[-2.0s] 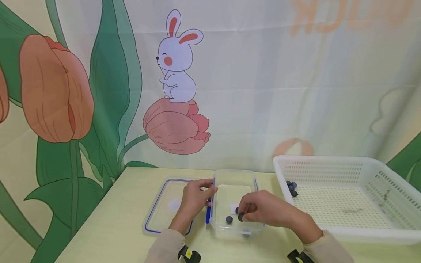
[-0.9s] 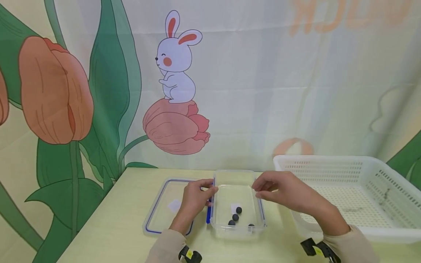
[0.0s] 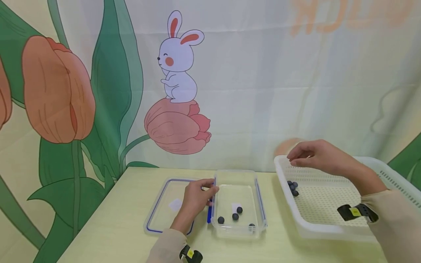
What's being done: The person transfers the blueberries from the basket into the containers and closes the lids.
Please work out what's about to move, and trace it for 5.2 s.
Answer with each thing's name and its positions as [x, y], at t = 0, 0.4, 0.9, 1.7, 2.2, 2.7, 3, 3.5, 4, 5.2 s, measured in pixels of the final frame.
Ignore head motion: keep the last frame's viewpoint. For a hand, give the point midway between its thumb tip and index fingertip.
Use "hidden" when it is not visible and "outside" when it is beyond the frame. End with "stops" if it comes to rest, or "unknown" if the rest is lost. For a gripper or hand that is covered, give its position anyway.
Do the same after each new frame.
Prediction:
dark blueberry: [295, 194] [295, 194] [295, 194] [295, 194] [294, 181] [287, 166] [281, 167] [269, 179] [256, 191] [242, 217]
right hand: [283, 160] [285, 167] [288, 178] [290, 190] [288, 178] [280, 165] [277, 165] [266, 178] [253, 188] [239, 212]

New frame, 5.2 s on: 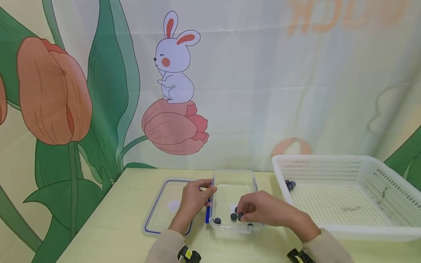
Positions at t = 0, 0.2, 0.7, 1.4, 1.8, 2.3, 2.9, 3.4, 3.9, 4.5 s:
dark blueberry: [240, 217] [237, 232] stops
right hand: [237, 212] [237, 213] [241, 202] [259, 176] [271, 169] [280, 167] [286, 174] [286, 179] [288, 180] [288, 182]

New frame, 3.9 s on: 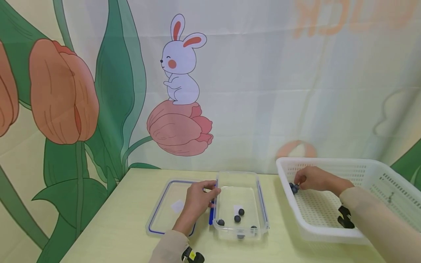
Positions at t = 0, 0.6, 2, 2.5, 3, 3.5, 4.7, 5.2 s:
dusty blue blueberry: [297, 186] [300, 189] [288, 165] [276, 180] [263, 194] [252, 216] [254, 236] [254, 236]
right hand: [292, 183] [292, 185] [283, 164] [272, 178] [259, 190] [248, 210] [264, 184] [281, 167]

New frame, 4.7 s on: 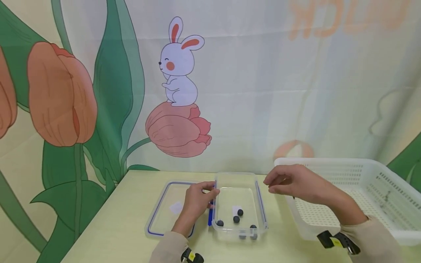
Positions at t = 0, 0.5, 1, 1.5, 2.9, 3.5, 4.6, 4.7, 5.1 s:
dark blueberry: [293, 192] [293, 192] [293, 192] [293, 192] [295, 186] [292, 169] [273, 185] [271, 187] [262, 196]
right hand: [263, 184] [279, 167] [285, 168] [287, 178] [287, 182] [285, 166] [268, 181] [266, 183] [256, 193]

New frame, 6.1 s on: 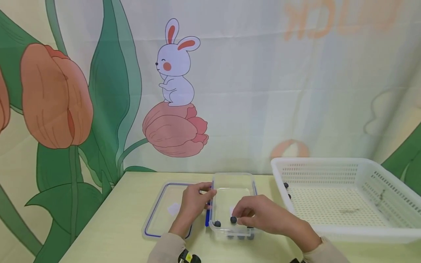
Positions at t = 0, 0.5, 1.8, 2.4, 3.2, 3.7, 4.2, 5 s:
dark blueberry: [289, 196] [289, 196] [289, 196] [289, 196] [291, 192] [291, 172] [284, 163] [268, 178]
right hand: [234, 212] [256, 181] [283, 172] [284, 187] [283, 188] [284, 168] [279, 160] [263, 175]

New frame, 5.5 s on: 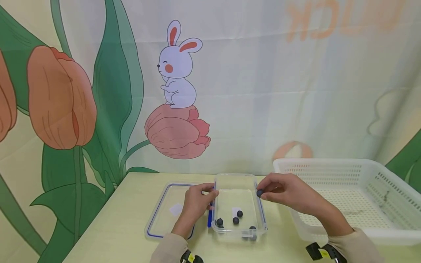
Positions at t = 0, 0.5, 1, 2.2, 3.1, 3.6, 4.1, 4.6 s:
dark blueberry: [260, 193] [247, 212] [244, 220] [228, 221] stops
right hand: [256, 189] [243, 207] [240, 215] [264, 180] [283, 165] [284, 173] [284, 180] [286, 184]

